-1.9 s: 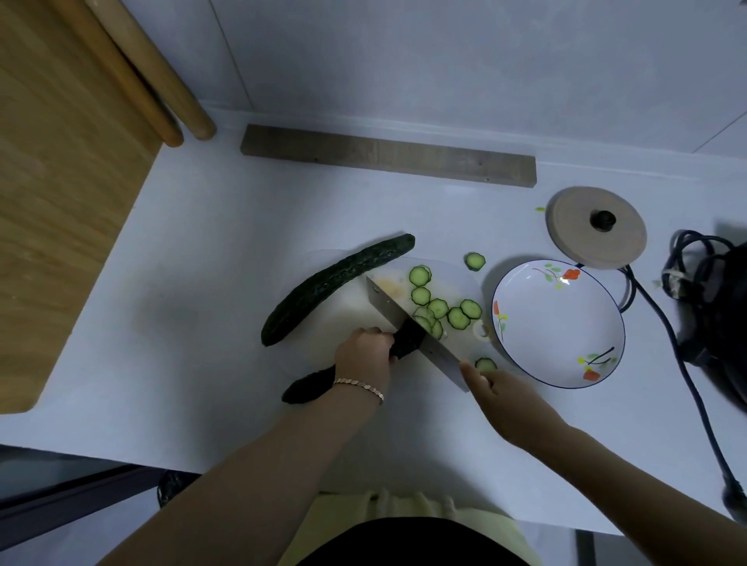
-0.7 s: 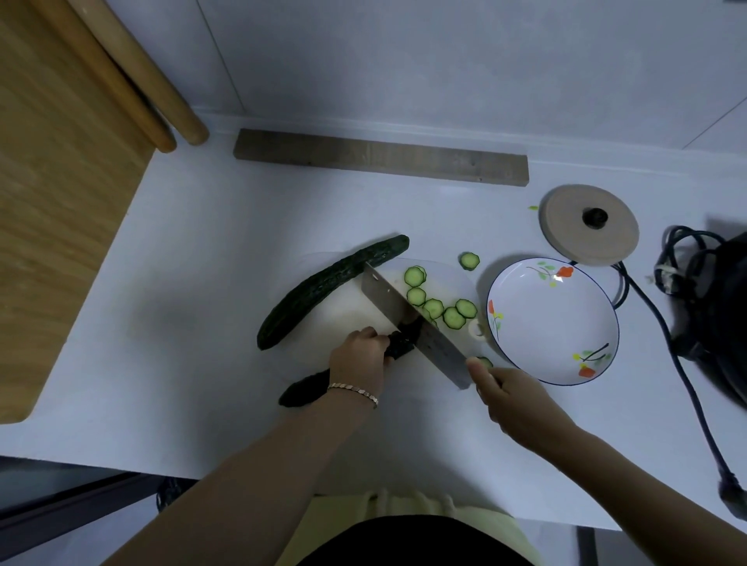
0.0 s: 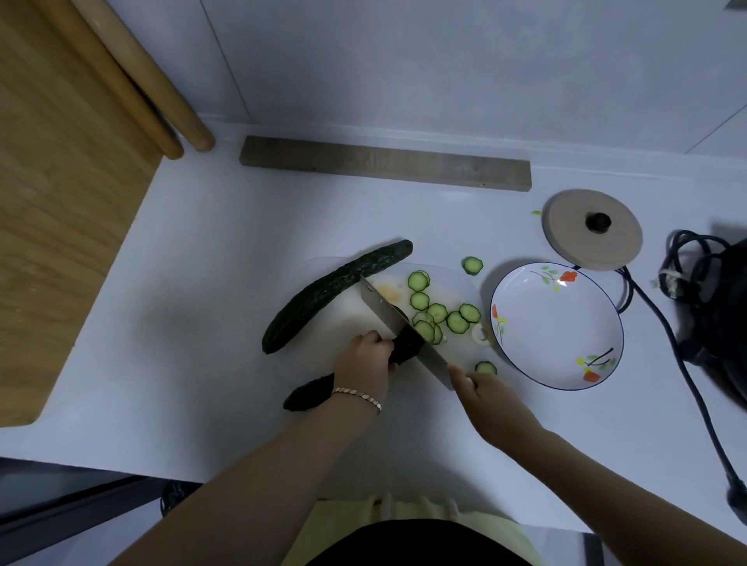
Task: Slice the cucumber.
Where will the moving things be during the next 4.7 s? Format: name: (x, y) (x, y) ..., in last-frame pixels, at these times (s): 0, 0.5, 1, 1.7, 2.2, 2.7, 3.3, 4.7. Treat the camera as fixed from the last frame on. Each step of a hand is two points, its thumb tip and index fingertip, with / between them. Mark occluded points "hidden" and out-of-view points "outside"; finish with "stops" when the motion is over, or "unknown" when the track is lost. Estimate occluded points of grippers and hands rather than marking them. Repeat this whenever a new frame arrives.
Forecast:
steel cleaver: (420, 345) (428, 337) (425, 331) (420, 339) (466, 348) (467, 335) (458, 340) (457, 356)
shorter cut cucumber: (347, 377) (349, 364) (347, 366) (346, 365) (374, 352) (374, 352) (374, 352) (348, 356)
pile of cucumber slices: (437, 314) (437, 314) (437, 314) (437, 314) (446, 319) (451, 319) (458, 305) (444, 308)
left hand: (390, 352)/(389, 340) (377, 399)/(391, 368) (381, 400)/(390, 371) (384, 400)/(394, 373) (446, 328)/(434, 284) (448, 328)/(455, 288) (456, 297)/(455, 258) (371, 364)/(365, 342)
right hand: (448, 366)/(478, 402) (457, 356)/(475, 396) (457, 353)/(476, 394) (447, 366)/(466, 406) (479, 362)/(509, 368) (497, 359)/(527, 351) (497, 346)/(529, 365) (491, 366)/(517, 412)

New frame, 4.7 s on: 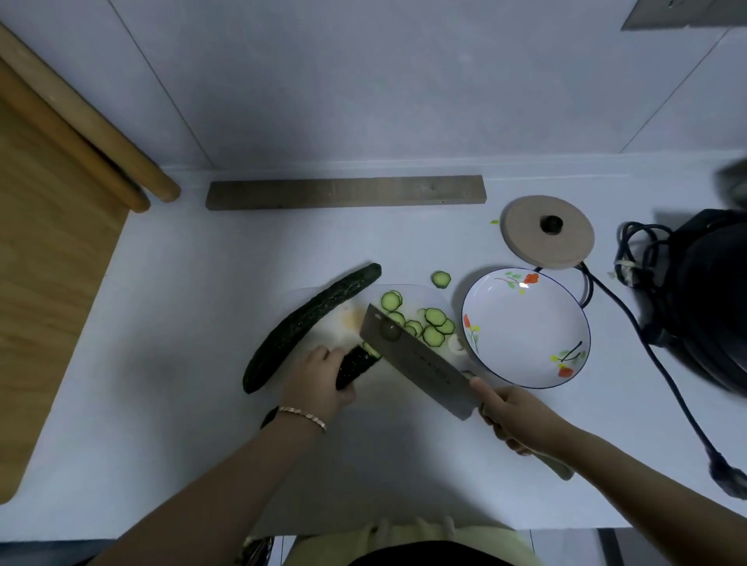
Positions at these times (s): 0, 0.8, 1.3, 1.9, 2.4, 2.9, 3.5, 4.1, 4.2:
steel cleaver: (432, 371) (423, 350) (403, 359) (397, 362) (400, 353) (402, 366) (399, 354) (394, 361) (390, 361)
left hand: (352, 390)/(344, 369) (364, 372)/(369, 357) (369, 393)/(362, 384) (375, 428)/(368, 406) (369, 370)/(365, 363) (371, 427)/(365, 404) stops
right hand: (466, 376)/(495, 418) (456, 370)/(473, 419) (433, 375)/(460, 418) (426, 380)/(457, 417) (431, 369)/(459, 405) (433, 378)/(461, 415) (429, 371)/(458, 407) (424, 375)/(458, 409) (416, 375)/(451, 407)

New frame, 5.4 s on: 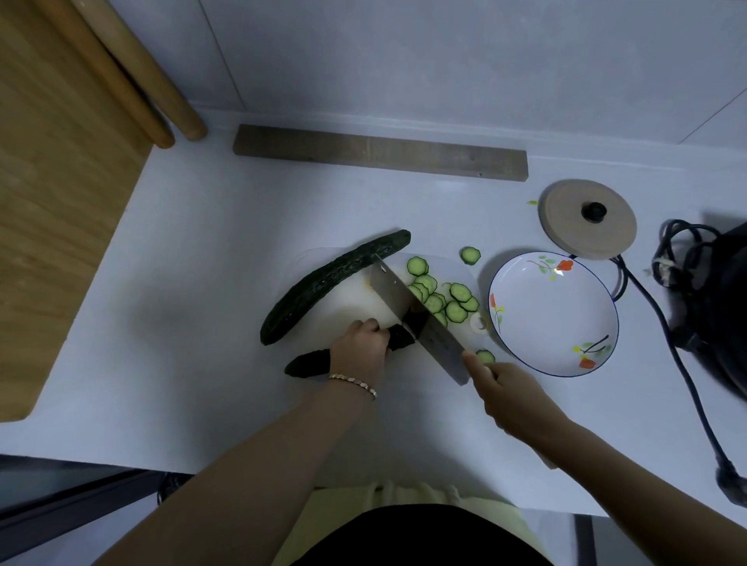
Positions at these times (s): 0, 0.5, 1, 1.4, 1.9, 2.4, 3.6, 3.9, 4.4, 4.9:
steel cleaver: (428, 331) (423, 332) (424, 332) (421, 323) (425, 343) (424, 321) (420, 321) (415, 327) (404, 330) (424, 323)
left hand: (384, 387)/(384, 368) (382, 391)/(382, 370) (374, 369)/(380, 351) (372, 377)/(374, 365) (378, 393)/(376, 371) (373, 371)/(371, 360) (379, 393)/(379, 372) (377, 343)/(375, 336) (375, 396)/(376, 376) (366, 366)/(382, 347)
right hand: (461, 352)/(487, 395) (454, 352)/(489, 391) (452, 357)/(474, 396) (453, 345)/(477, 387) (458, 365)/(492, 401) (457, 347)/(480, 386) (452, 341)/(472, 384) (444, 344)/(471, 388) (428, 349)/(459, 387) (449, 342)/(467, 381)

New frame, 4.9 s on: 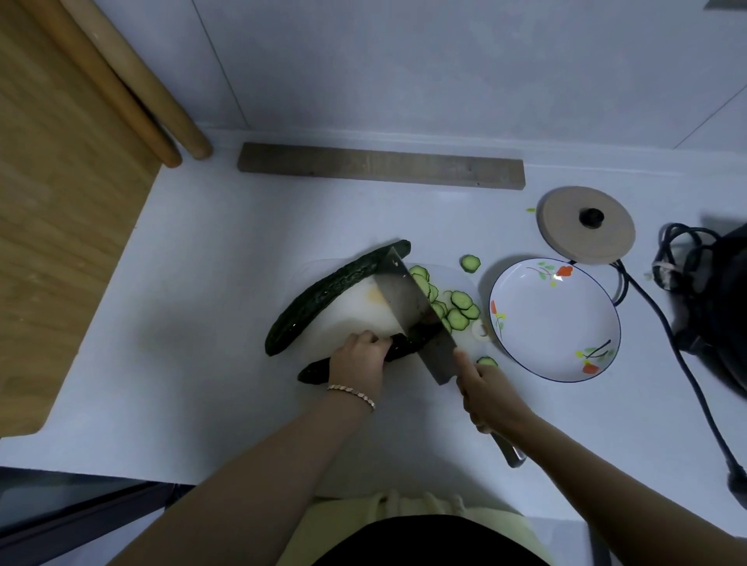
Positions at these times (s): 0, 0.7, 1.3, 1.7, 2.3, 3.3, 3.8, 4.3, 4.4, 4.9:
steel cleaver: (425, 330) (421, 335) (431, 328) (452, 337) (463, 327) (460, 346) (463, 353) (457, 347) (460, 342) (434, 343)
shorter cut cucumber: (353, 362) (351, 363) (356, 362) (365, 354) (365, 354) (365, 354) (365, 354) (365, 354) (365, 354) (352, 358)
left hand: (370, 374)/(385, 356) (381, 402)/(388, 374) (392, 350)/(387, 344) (429, 325)/(433, 287) (437, 338)/(443, 287) (443, 332)/(446, 288) (435, 302)/(435, 255) (427, 293)/(435, 262) (423, 273)/(431, 250) (361, 403)/(370, 366)
right hand: (451, 349)/(469, 388) (453, 355)/(480, 395) (458, 353)/(477, 391) (466, 351)/(493, 353) (507, 357)/(502, 341) (498, 366)/(528, 358) (511, 357)/(545, 372) (499, 353)/(537, 364) (497, 358)/(534, 372) (471, 363)/(494, 400)

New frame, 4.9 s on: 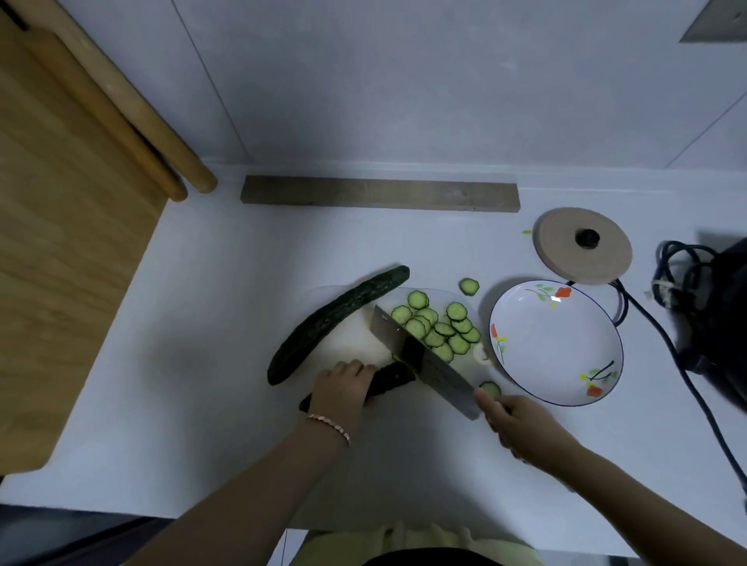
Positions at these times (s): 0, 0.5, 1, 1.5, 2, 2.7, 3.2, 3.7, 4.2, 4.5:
steel cleaver: (434, 370) (448, 361) (432, 360) (428, 368) (423, 367) (422, 366) (415, 363) (419, 357) (415, 368) (420, 362)
left hand: (364, 432)/(372, 394) (377, 374)/(382, 349) (383, 421)/(385, 394) (385, 424)/(385, 400) (378, 418)/(383, 400) (379, 423)/(383, 402) (380, 420)/(384, 398) (379, 424)/(383, 403) (379, 420)/(381, 400) (376, 412)/(386, 387)
right hand: (472, 390)/(497, 427) (481, 379)/(505, 421) (465, 382)/(496, 423) (460, 387)/(500, 423) (450, 391)/(474, 430) (452, 383)/(486, 418) (441, 389)/(470, 424) (449, 380)/(479, 417) (445, 392)/(482, 430) (448, 387)/(471, 426)

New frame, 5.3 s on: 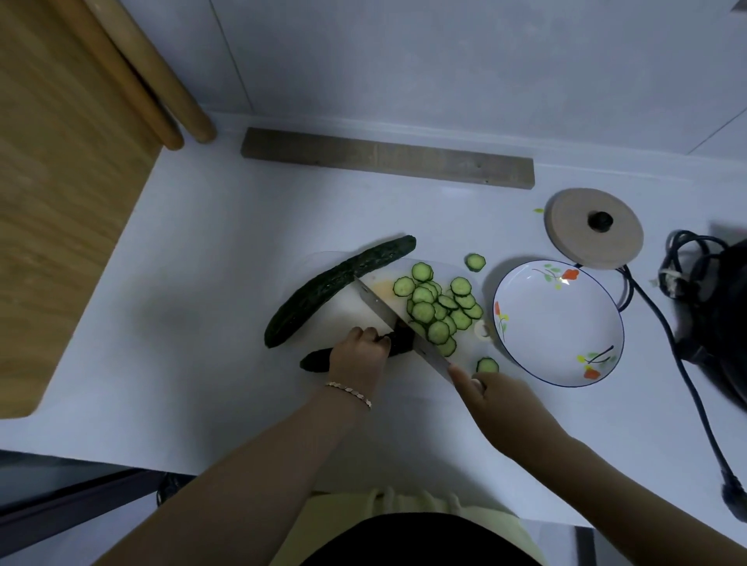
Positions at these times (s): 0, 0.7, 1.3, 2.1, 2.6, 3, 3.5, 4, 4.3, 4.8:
steel cleaver: (416, 341) (428, 333) (423, 346) (423, 334) (416, 337) (419, 332) (427, 342) (420, 336) (414, 345) (421, 334)
right hand: (450, 365)/(487, 407) (462, 356)/(489, 395) (453, 367)/(487, 404) (454, 356)/(475, 398) (443, 365)/(466, 403) (452, 357)/(475, 401) (458, 365)/(485, 406) (451, 358)/(479, 401) (441, 369)/(470, 407) (451, 355)/(478, 401)

